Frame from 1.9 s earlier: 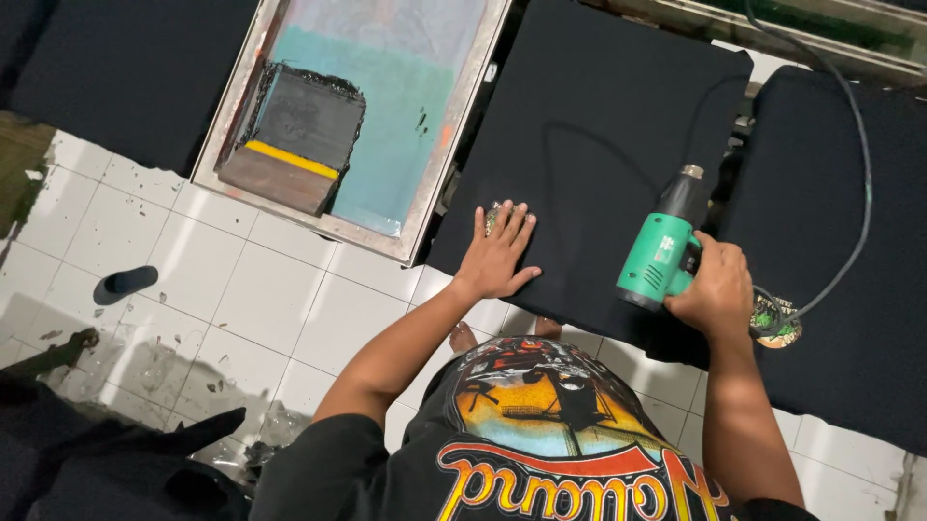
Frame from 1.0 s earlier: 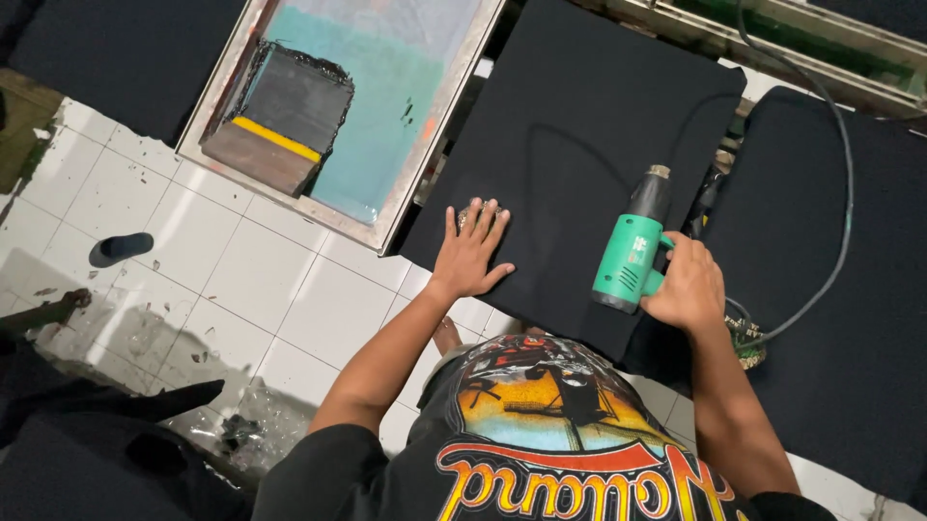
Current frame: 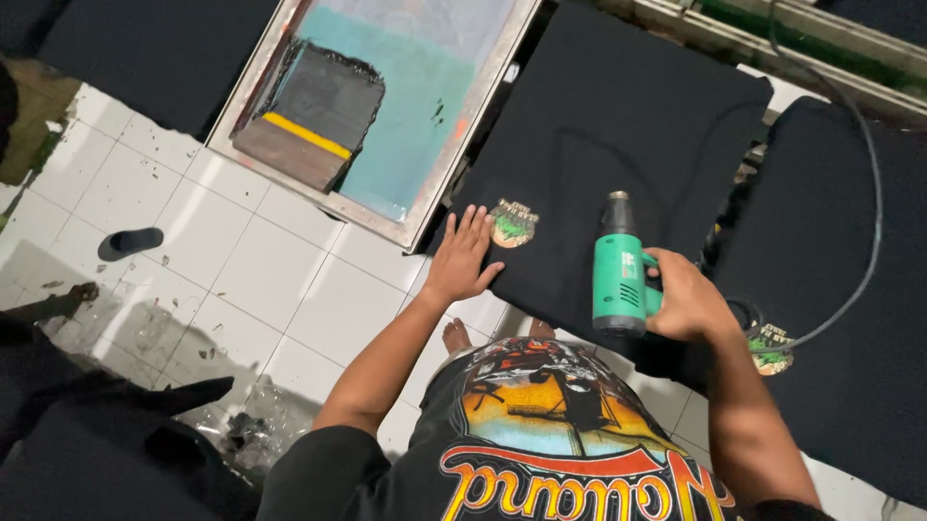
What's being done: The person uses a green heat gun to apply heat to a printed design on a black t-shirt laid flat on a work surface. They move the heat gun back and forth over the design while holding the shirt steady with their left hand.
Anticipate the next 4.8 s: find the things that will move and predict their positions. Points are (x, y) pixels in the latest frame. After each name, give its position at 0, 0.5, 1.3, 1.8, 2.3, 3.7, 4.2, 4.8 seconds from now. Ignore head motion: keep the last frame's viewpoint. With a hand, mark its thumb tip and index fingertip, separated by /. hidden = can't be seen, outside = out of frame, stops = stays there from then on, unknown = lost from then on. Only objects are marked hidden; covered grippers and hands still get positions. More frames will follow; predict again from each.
green heat gun: (620, 272) (535, 263) (490, 272) (485, 281) (477, 283) (482, 274) (496, 263) (496, 257)
left hand: (505, 265)/(491, 219) (478, 294)/(480, 241) (471, 300)/(476, 246) (451, 307)/(465, 260) (452, 315)/(462, 259) (405, 311)/(407, 289) (444, 225)/(442, 183) (449, 227)/(446, 176)
right hand: (644, 324)/(640, 253) (552, 324)/(547, 254) (490, 334)/(516, 265) (485, 344)/(515, 279) (475, 344)/(508, 275) (495, 341)/(506, 270) (512, 321)/(523, 255) (507, 316)/(526, 251)

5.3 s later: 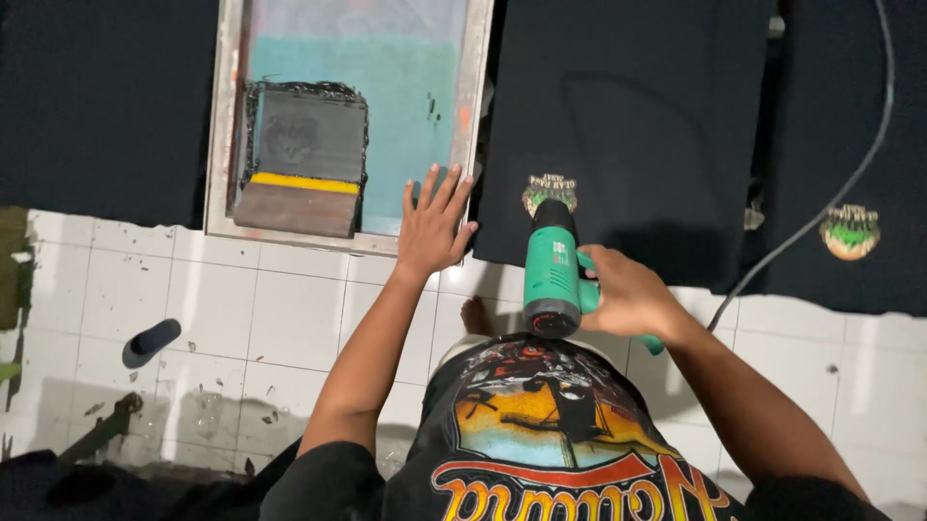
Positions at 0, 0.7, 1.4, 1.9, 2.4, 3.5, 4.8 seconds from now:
green heat gun: (552, 262) (530, 283) (662, 213) (682, 204) (672, 211) (636, 182) (631, 207)
left hand: (479, 223)/(472, 177) (475, 224)/(470, 180) (479, 223)/(475, 184) (501, 242)/(494, 199) (498, 248)/(496, 205) stops
right hand: (575, 323)/(580, 245) (532, 346)/(558, 268) (677, 270)/(622, 242) (703, 259)/(640, 232) (683, 269)/(639, 245) (649, 238)/(606, 220) (651, 263)/(620, 256)

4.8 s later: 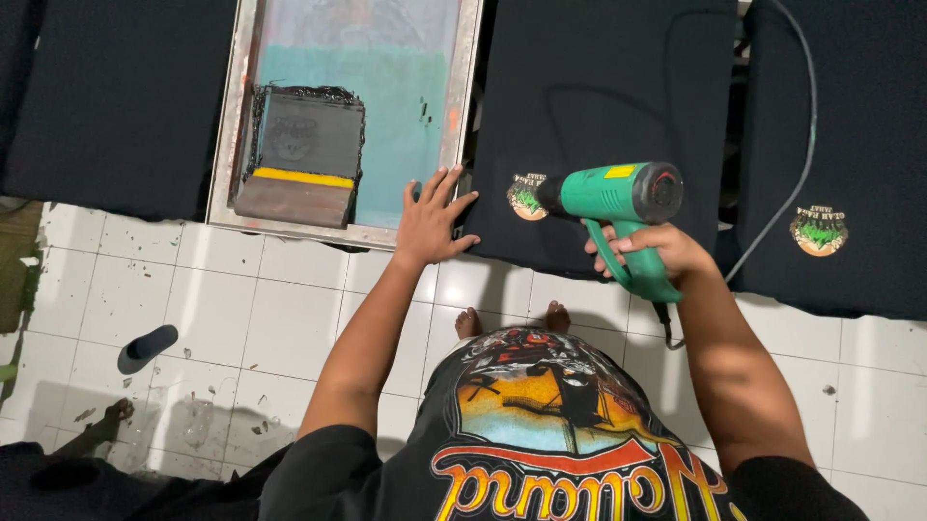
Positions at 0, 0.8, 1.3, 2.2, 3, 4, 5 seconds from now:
green heat gun: (605, 194) (624, 226) (619, 206) (588, 188) (600, 216) (589, 227) (575, 238)
right hand: (624, 246)/(597, 242) (631, 283)/(619, 270) (622, 258)/(601, 246) (600, 241)/(577, 228) (606, 271)/(594, 258) (589, 285)/(586, 280) (573, 310)/(586, 245)

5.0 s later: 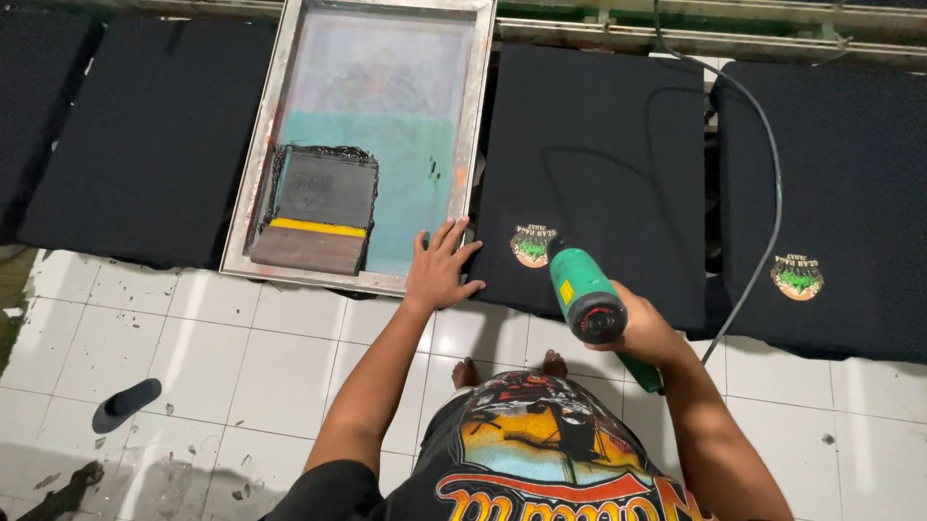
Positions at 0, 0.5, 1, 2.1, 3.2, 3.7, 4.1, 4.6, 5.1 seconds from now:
green heat gun: (579, 282) (584, 283) (586, 284) (599, 279) (580, 280) (574, 284) (573, 284) (571, 288) (553, 274)
right hand: (581, 350)/(589, 289) (587, 353)/(595, 312) (583, 352)/(595, 325) (587, 347)/(591, 328) (580, 344)/(584, 330) (572, 347)/(583, 322) (577, 354)/(585, 324) (576, 356)/(580, 326) (554, 337)/(560, 292)

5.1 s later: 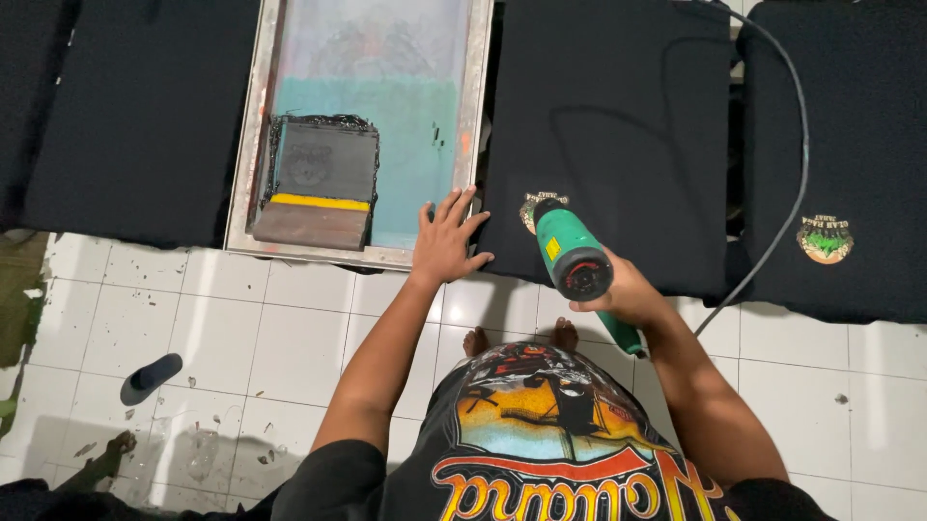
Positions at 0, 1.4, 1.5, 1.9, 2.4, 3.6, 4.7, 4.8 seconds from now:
green heat gun: (566, 245) (625, 244) (634, 236) (652, 210) (639, 197) (622, 252) stops
right hand: (568, 310)/(574, 262) (622, 296)/(606, 282) (641, 286)/(605, 262) (663, 255)/(619, 233) (654, 239)/(601, 221) (624, 306)/(609, 290) (625, 299)/(601, 284) (630, 297)/(596, 283)

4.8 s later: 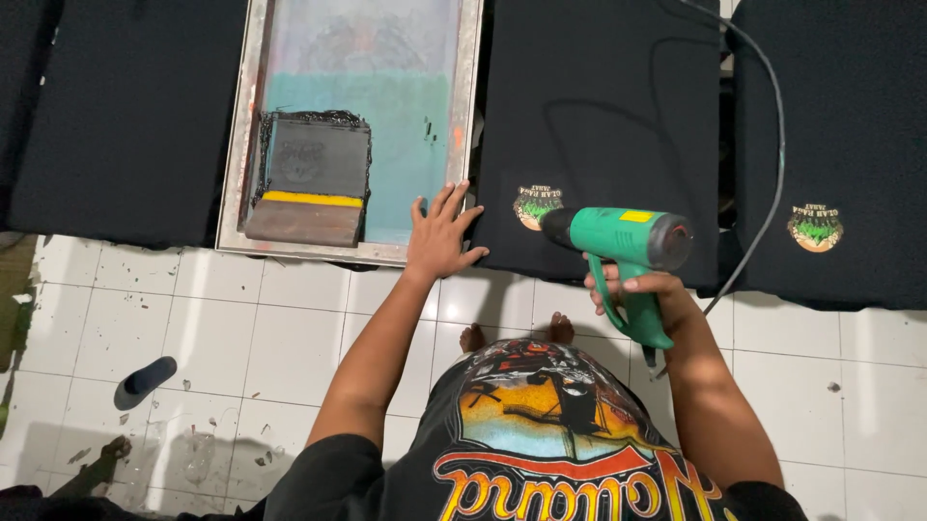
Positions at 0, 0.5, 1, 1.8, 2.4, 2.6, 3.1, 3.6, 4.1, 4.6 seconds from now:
green heat gun: (614, 236) (612, 226) (542, 260) (520, 265) (542, 263) (547, 269) (554, 261) (550, 259) (542, 272) (540, 274)
right hand: (626, 287)/(592, 274) (619, 276)/(587, 266) (556, 324)/(558, 263) (537, 323)/(546, 251) (552, 325)/(567, 257) (564, 335)/(568, 267) (564, 326)/(573, 263) (558, 325)/(574, 257) (562, 337)/(565, 267) (558, 336)/(557, 270)

